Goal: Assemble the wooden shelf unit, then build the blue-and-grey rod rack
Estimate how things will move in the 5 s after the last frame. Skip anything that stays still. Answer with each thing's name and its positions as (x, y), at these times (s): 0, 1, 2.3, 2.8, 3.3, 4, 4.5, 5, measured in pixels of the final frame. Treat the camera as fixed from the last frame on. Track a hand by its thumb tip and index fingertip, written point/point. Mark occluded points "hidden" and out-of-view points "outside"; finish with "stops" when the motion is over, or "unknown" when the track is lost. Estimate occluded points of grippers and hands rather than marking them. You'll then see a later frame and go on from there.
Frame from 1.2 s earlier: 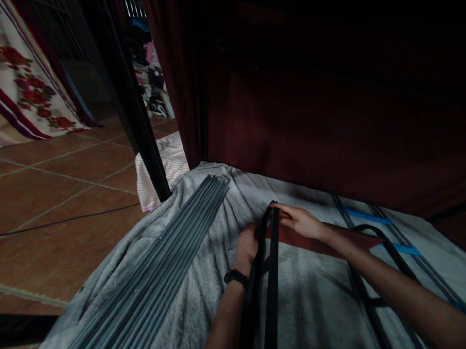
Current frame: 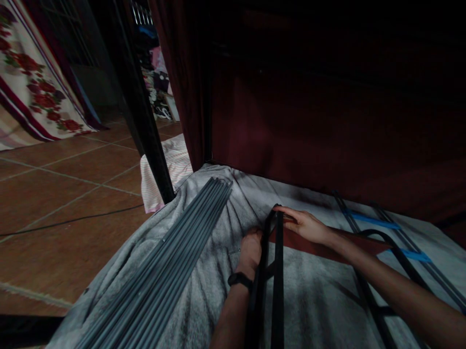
wooden shelf unit with black metal frames: (319, 266) (317, 265) (311, 247) (311, 247) (311, 247) (317, 248) stops
left hand: (260, 238)/(266, 238) (262, 239)/(267, 237) (240, 254)/(241, 253) unknown
right hand: (286, 224)/(273, 209) (286, 224)/(274, 207) outside (412, 276)/(393, 270) (377, 270)/(365, 254) (377, 266)/(359, 253) (375, 265)/(358, 255) (369, 266)/(355, 257)

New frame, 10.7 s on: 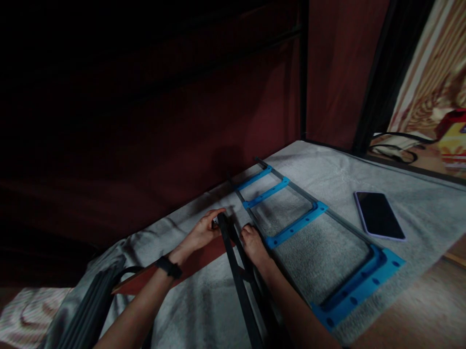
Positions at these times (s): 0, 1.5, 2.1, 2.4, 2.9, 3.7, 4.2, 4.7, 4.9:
wooden shelf unit with black metal frames: (198, 270) (175, 275) (185, 272) stops
left hand: (223, 231)/(227, 212) (220, 240)/(230, 206) (213, 237)/(220, 224) (215, 234)/(221, 223) (216, 234)/(218, 218) (216, 235)/(220, 216) (214, 233)/(216, 225) (218, 232)/(222, 227) (218, 232)/(223, 227)
right hand: (245, 238)/(239, 239) (226, 231)/(218, 228) (237, 222)/(234, 218) (234, 222)/(231, 219) (232, 221)/(229, 218) (230, 223)/(225, 221) stops

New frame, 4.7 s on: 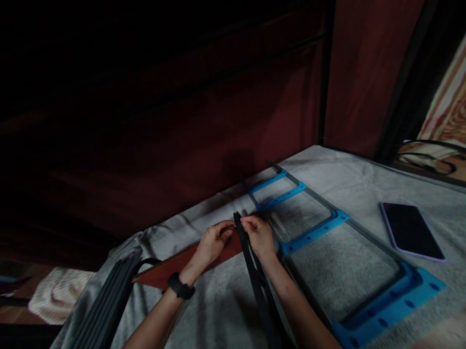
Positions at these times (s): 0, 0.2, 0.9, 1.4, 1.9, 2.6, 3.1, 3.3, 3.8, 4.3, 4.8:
left hand: (233, 231)/(237, 227) (233, 232)/(238, 227) (233, 232)/(239, 219) stops
right hand: (244, 223)/(238, 222) (245, 223)/(238, 222) (242, 224)/(237, 220) (244, 221)/(239, 226) (239, 224)/(240, 232) (242, 223)/(241, 232) (243, 222)/(239, 227) (243, 223)/(242, 231) (242, 224)/(239, 228) (240, 225)/(237, 229) (258, 239)/(252, 239)

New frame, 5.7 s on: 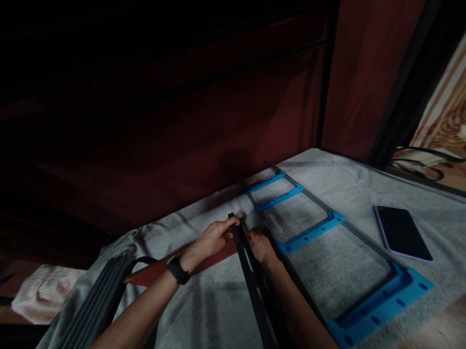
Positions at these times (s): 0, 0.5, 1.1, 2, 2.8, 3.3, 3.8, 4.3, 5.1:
wooden shelf unit with black metal frames: (198, 268) (196, 269) (198, 268) (198, 270) (201, 268) (202, 269) (203, 270) (200, 271) (195, 290)
left hand: (233, 234)/(241, 230) (226, 234)/(235, 229) (226, 236)/(236, 230) (228, 239)/(237, 232) (231, 236)/(240, 232) (232, 236)/(242, 231) (234, 237)/(243, 233) (236, 239)/(247, 229) (120, 274)/(131, 284)
right hand: (252, 240)/(246, 242) (247, 238)/(243, 240) (248, 236)/(245, 235) (246, 242)/(242, 243) (248, 242)/(245, 240) (250, 244)/(247, 242) (249, 246)/(245, 240) (255, 239)/(252, 240) (237, 232)/(237, 236)

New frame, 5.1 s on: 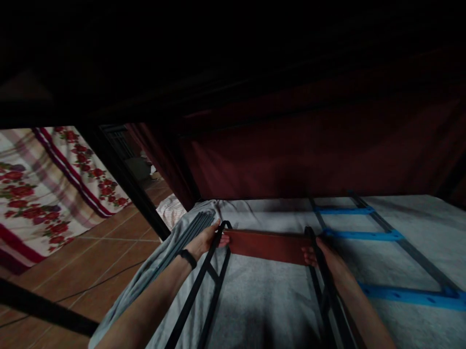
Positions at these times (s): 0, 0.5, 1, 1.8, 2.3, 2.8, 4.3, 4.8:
wooden shelf unit with black metal frames: (267, 262) (269, 288) (249, 308) (231, 336) (215, 342) (230, 343) outside outside
left hand: (223, 222)/(225, 231) (221, 227)/(223, 230) (152, 196)/(162, 211) (107, 293)/(145, 290) (95, 289)/(142, 278) (108, 290)/(152, 277) (113, 295)/(135, 283) (117, 299)/(144, 280)
right hand: (313, 238)/(311, 242) (332, 246)/(328, 240) (427, 200)/(382, 211) outside/(416, 305) outside/(396, 313) outside/(425, 327) outside outside

